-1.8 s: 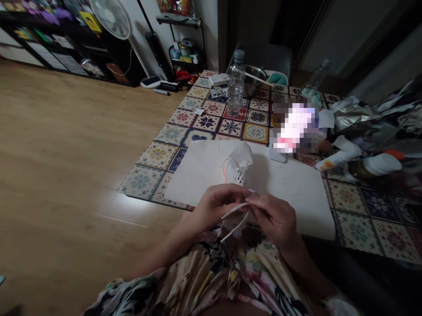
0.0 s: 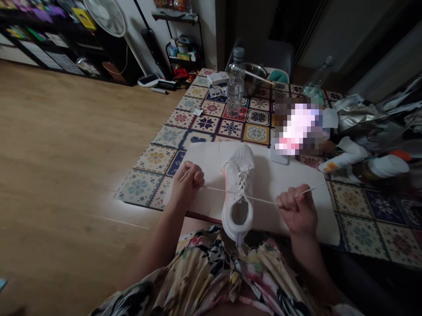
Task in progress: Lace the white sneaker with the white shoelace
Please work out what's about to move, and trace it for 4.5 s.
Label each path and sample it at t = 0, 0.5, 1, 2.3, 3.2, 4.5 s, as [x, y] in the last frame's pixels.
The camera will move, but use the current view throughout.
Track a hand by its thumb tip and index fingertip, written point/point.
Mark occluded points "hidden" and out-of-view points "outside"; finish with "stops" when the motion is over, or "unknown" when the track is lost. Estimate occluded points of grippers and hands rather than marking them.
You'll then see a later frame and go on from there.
white shoelace: [241, 193] [242, 193] [243, 196] [245, 187] [244, 183] [240, 186]
left hand: [199, 164]/[192, 171] [223, 194]/[224, 199] [228, 193]/[227, 196] [244, 194]/[240, 194] [243, 194]/[244, 192] [233, 180]/[232, 185]
right hand: [302, 196]/[298, 203] [257, 203]/[255, 202] [270, 203]/[266, 206] [250, 187]/[249, 190] [245, 192]/[244, 196] [243, 213]/[241, 214]

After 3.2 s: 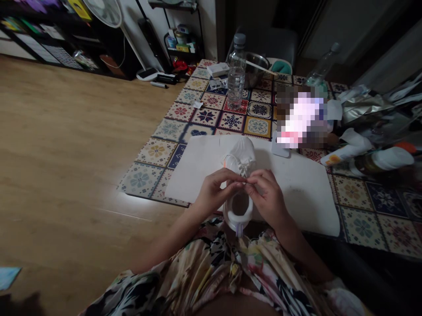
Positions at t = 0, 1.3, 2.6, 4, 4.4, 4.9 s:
white shoelace: [244, 175] [240, 178] [239, 178] [249, 199] [248, 175] [247, 174]
left hand: [244, 185]/[245, 183] [234, 172]/[232, 177] [236, 190]/[234, 187] [206, 181]/[207, 181] [263, 171]/[260, 156] [259, 173]/[255, 173]
right hand: [245, 184]/[244, 187] [243, 203]/[241, 205] [241, 191]/[248, 192] [324, 146]/[309, 149] [258, 168]/[256, 170] [261, 159]/[262, 166]

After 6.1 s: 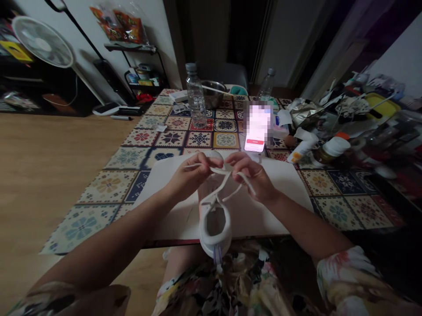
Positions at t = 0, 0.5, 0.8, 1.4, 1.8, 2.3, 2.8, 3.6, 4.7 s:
white sneaker: [214, 202] [217, 200] [218, 199] [220, 179] [219, 180] [217, 181] [217, 189] stops
white shoelace: [221, 182] [217, 198] [217, 198] [218, 177] [218, 177] [217, 177] [218, 177] [220, 178] [219, 180]
left hand: [213, 168]/[204, 170] [187, 186]/[182, 185] [197, 204]/[196, 205] [201, 193]/[198, 198] [199, 187]/[196, 186] [211, 173]/[210, 177] [219, 184]/[217, 178] [222, 180]/[215, 178] [216, 173]/[211, 174]
right hand: [233, 178]/[234, 178] [270, 181]/[265, 181] [244, 197]/[250, 201] [225, 177]/[237, 188] [239, 178]/[239, 181] [230, 178]/[230, 178] [220, 178]/[221, 173] [221, 174]/[225, 167] [221, 188]/[223, 189]

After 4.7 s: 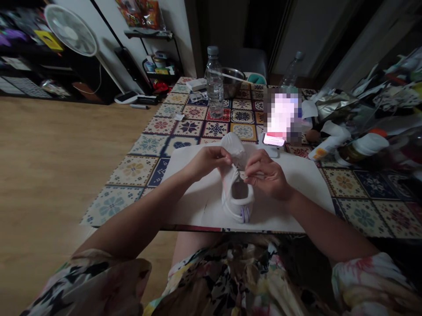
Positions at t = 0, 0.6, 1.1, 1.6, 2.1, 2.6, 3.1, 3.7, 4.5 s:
white shoelace: [239, 171] [237, 171] [238, 175] [239, 180] [239, 178] [241, 177] [237, 175] [236, 176] [239, 167]
left hand: [235, 164]/[229, 164] [234, 159]/[227, 155] [239, 184]/[234, 176] [238, 183]/[238, 178] [240, 182]/[235, 180] [203, 150]/[204, 159] [198, 132]/[196, 155] [198, 146]/[202, 153] [243, 170]/[238, 164]
right hand: [242, 179]/[243, 180] [238, 179]/[244, 177] [238, 182]/[243, 186] [243, 178]/[243, 177] [242, 179]/[242, 180] [278, 163]/[272, 172] [292, 148]/[287, 161] [293, 144]/[285, 149] [242, 172]/[241, 170]

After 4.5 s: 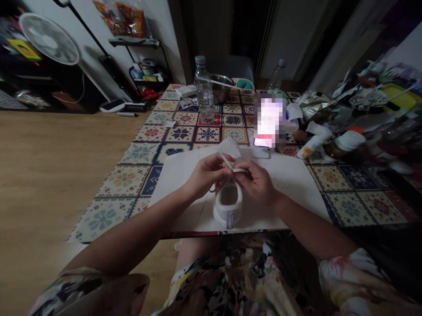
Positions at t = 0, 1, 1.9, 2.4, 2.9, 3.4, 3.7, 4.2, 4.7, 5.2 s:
white shoelace: [231, 169] [230, 168] [233, 172] [230, 177] [229, 178] [232, 177] [232, 173] [230, 172] [231, 173] [232, 175]
left hand: [236, 172]/[231, 167] [234, 168]/[225, 169] [211, 143]/[207, 148] [206, 182]/[203, 185] [209, 197]/[207, 196] [220, 175]/[219, 177] [233, 178]/[229, 178] [236, 176]/[229, 172] [235, 176]/[231, 171] [235, 173]/[229, 173]
right hand: [235, 174]/[234, 172] [235, 174]/[233, 171] [275, 153]/[273, 156] [254, 181]/[258, 182] [244, 185]/[248, 192] [250, 179]/[248, 181] [237, 171]/[234, 168] [233, 174]/[235, 172] [231, 175]/[233, 171] [230, 181]/[232, 179]

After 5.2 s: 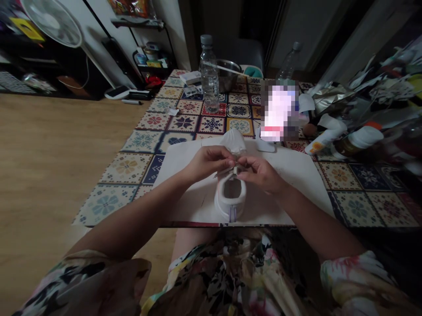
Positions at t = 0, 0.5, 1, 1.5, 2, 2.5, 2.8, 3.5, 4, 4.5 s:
white shoelace: [235, 168] [233, 168] [233, 169] [234, 173] [234, 174] [232, 173] [228, 162] [232, 168] [238, 163] [235, 162]
left hand: [238, 165]/[232, 165] [236, 161]/[229, 162] [231, 157]/[227, 159] [233, 180]/[230, 173] [233, 180]/[231, 177] [233, 180]/[231, 176] [230, 176]/[225, 179] [235, 165]/[238, 160] [244, 175]/[235, 172] [243, 170]/[233, 169]
right hand: [233, 174]/[235, 172] [236, 170]/[238, 172] [236, 184]/[239, 184] [256, 188]/[258, 194] [238, 182]/[236, 175] [238, 180]/[235, 180] [237, 176]/[242, 178] [257, 150]/[250, 155] [240, 169]/[240, 178] [241, 172]/[236, 170]

